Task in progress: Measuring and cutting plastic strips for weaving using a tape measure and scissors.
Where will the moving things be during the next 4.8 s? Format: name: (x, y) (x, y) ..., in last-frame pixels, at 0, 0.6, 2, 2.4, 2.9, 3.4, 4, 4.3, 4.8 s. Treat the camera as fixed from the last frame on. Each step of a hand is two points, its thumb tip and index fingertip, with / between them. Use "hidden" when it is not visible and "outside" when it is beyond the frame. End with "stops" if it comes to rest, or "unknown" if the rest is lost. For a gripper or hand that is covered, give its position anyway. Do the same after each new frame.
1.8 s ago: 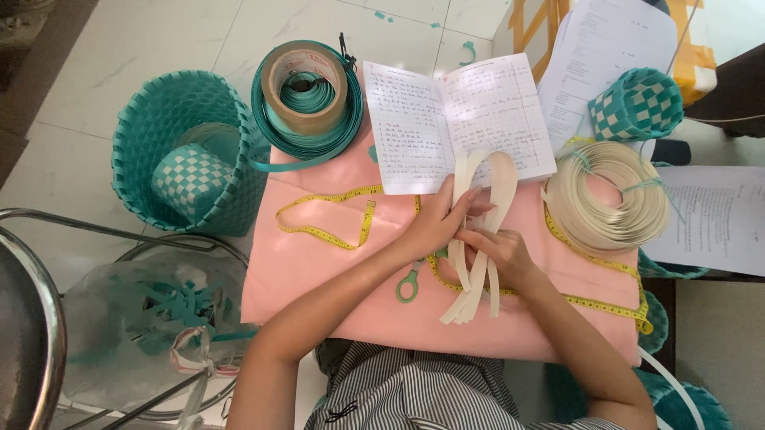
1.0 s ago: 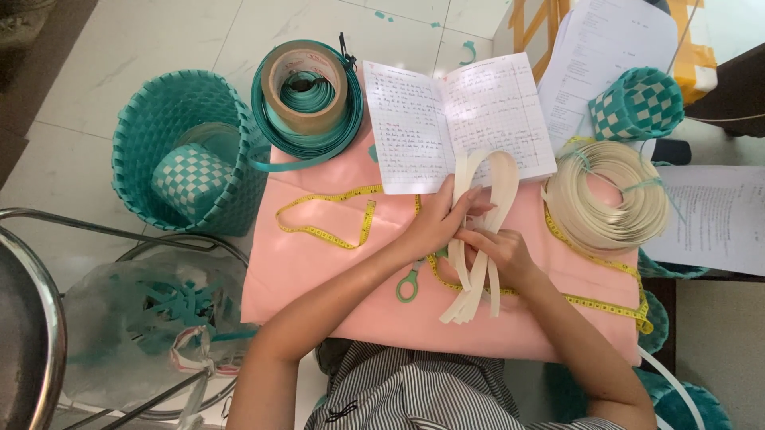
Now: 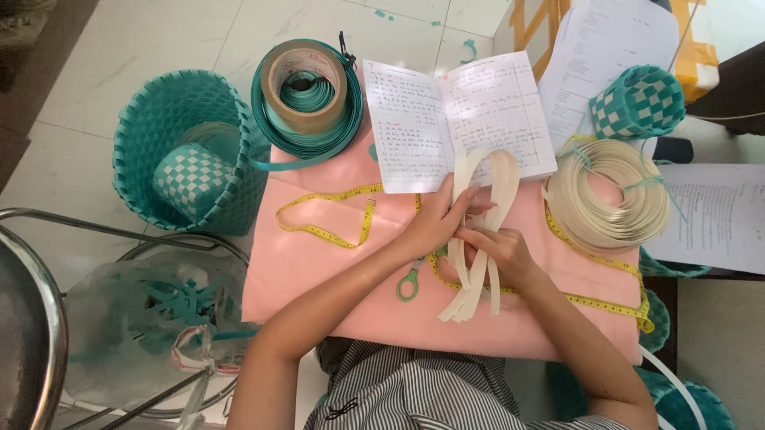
bundle of cream plastic strips: (489, 215) (499, 162) (555, 207) (553, 201) (547, 200) (551, 200) (551, 201) (552, 201) (535, 216)
single cream plastic strip: hidden (476, 280) (544, 306) (530, 307) (527, 308) (532, 307) (533, 308) (534, 309) (541, 317)
left hand: (480, 184)/(475, 196) (409, 164)/(406, 178) (469, 255)/(449, 276) (466, 241)/(457, 261) (467, 239)/(454, 261) (468, 235)/(450, 257) (468, 236)/(451, 258) (464, 233)/(448, 256) (429, 235)/(402, 259)
right hand: (466, 241)/(455, 232) (514, 217)/(522, 205) (635, 190)/(616, 196) (639, 191)/(634, 196) (632, 189)/(632, 197) (633, 190)/(633, 199) (635, 191)/(633, 199) (637, 190)/(634, 199) (645, 198)/(627, 206)

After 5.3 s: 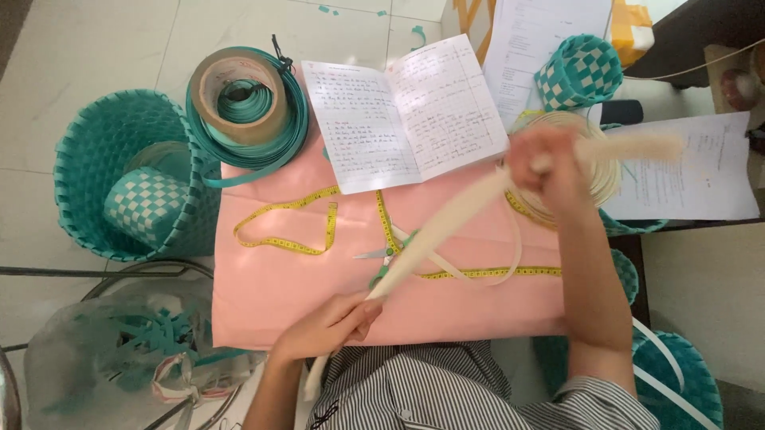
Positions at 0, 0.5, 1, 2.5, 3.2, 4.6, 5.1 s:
bundle of cream plastic strips: (466, 205) (392, 174) (420, 176) (402, 214) (403, 214) (407, 209) (420, 199)
left hand: (370, 304)/(367, 326) (369, 278)/(380, 297) (397, 284)/(407, 302) (402, 289)/(400, 306) (404, 289)/(400, 308) (405, 287)/(420, 297) (418, 298)/(422, 292)
right hand: (565, 127)/(522, 149) (384, 65)/(382, 83) (418, 68)/(415, 91) (385, 101)/(389, 115) (386, 102)/(389, 117) (406, 74)/(402, 96) (430, 60)/(417, 69)

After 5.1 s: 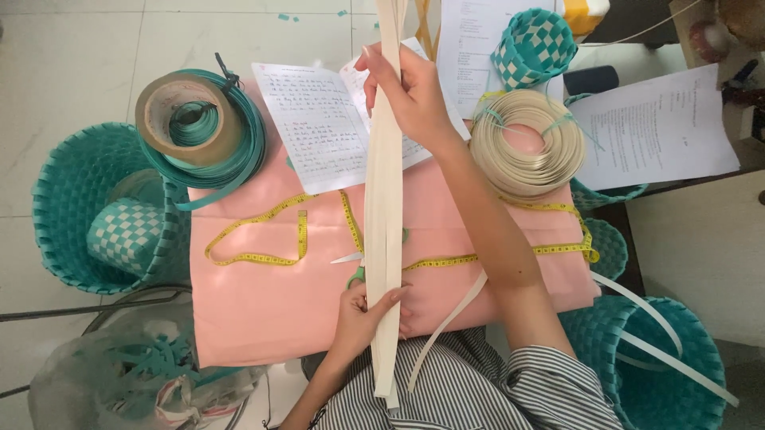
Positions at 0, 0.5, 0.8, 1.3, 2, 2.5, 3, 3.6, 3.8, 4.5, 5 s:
left hand: (399, 295)/(404, 289) (374, 287)/(387, 287) (382, 288)/(396, 284) (394, 299)/(392, 287) (399, 301)/(388, 279) (396, 298)/(387, 272) (396, 298)/(385, 273) (388, 293)/(383, 272) (391, 294)/(385, 277) (399, 301)/(386, 277) (398, 298)/(388, 276)
right hand: (369, 59)/(360, 69) (369, 67)/(361, 76) (365, 76)/(358, 81) (362, 79)/(358, 84) (360, 83)/(353, 87) (365, 75)/(358, 81) (367, 76)/(360, 83) (369, 72)/(359, 75) (369, 72)/(358, 78) (362, 78)/(352, 83) (363, 80)/(353, 84)

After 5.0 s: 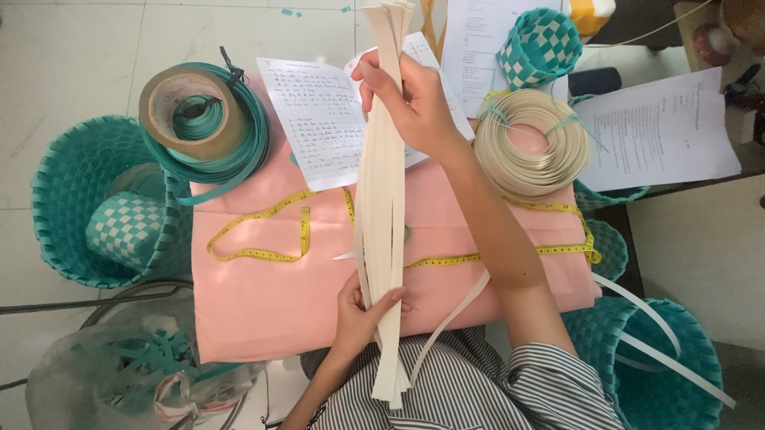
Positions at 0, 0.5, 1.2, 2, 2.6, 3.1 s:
bundle of cream plastic strips: (382, 201) (388, 191) (403, 185) (405, 185) (402, 179) (330, 313)
left hand: (399, 296)/(388, 273) (389, 296)/(403, 276) (390, 308)/(395, 301) (382, 301)/(398, 295) (361, 276)/(369, 295) (351, 279)/(375, 269)
right hand: (367, 74)/(357, 79) (382, 67)/(374, 81) (442, 31)/(423, 50) (443, 26)/(425, 48) (424, 60)/(417, 70) (331, 285)/(319, 288)

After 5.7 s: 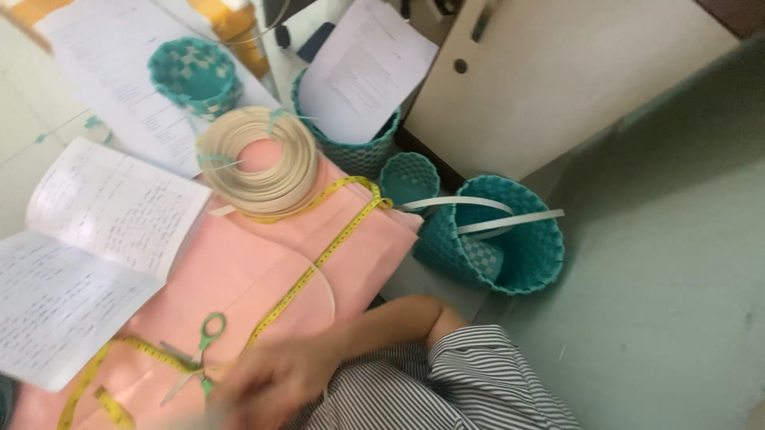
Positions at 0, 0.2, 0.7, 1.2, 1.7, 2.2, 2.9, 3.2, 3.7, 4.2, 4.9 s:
bundle of cream plastic strips: (197, 418) (149, 130) (295, 39) (295, 65) (264, 83) stops
yellow tape measure: (287, 299) (287, 299) (287, 299) (287, 299) (287, 299) (287, 299) (287, 299) (193, 382) (144, 385) (166, 259) (138, 314)
single cream plastic strip: (327, 287) (327, 287) (327, 287) (327, 287) (327, 287) (299, 266) (158, 322) (197, 292) (184, 325) (215, 302) (222, 306)
right hand: (246, 421)/(246, 428) (323, 206)/(309, 188) (344, 97)/(353, 98) (345, 137)/(343, 133) (333, 129)/(319, 112) (289, 337)/(270, 335) (119, 344)/(100, 338) (134, 395)/(130, 379) (173, 362)/(163, 367) (242, 131)/(251, 144) (146, 239)/(137, 232)

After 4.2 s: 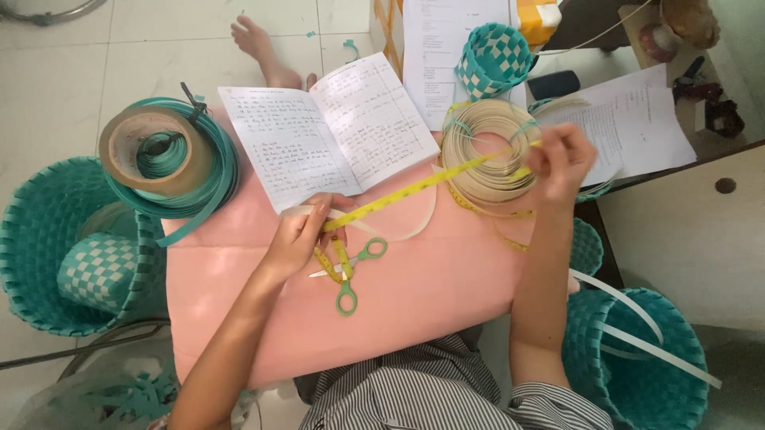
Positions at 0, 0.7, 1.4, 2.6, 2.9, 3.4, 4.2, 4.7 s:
yellow tape measure: (418, 186) (407, 213) (391, 210) (385, 240) (387, 222) (416, 215) (383, 247) (360, 235)
single cream plastic strip: (394, 236) (399, 244) (372, 220) (360, 233) (375, 222) (388, 226) (359, 236) (343, 236)
left hand: (320, 201)/(348, 203) (339, 215)/(356, 213) (317, 197)/(344, 199) (353, 224)/(369, 228) (377, 244)/(361, 208) (369, 244)/(376, 225) (324, 213)/(329, 223) (296, 209)/(301, 218)
right hand: (545, 131)/(543, 145) (455, 168)/(453, 159) (378, 211)/(371, 209) (371, 258)/(357, 221) (388, 226)/(381, 217) (403, 224)/(398, 220) (386, 256)/(380, 248) (369, 246)/(376, 239)

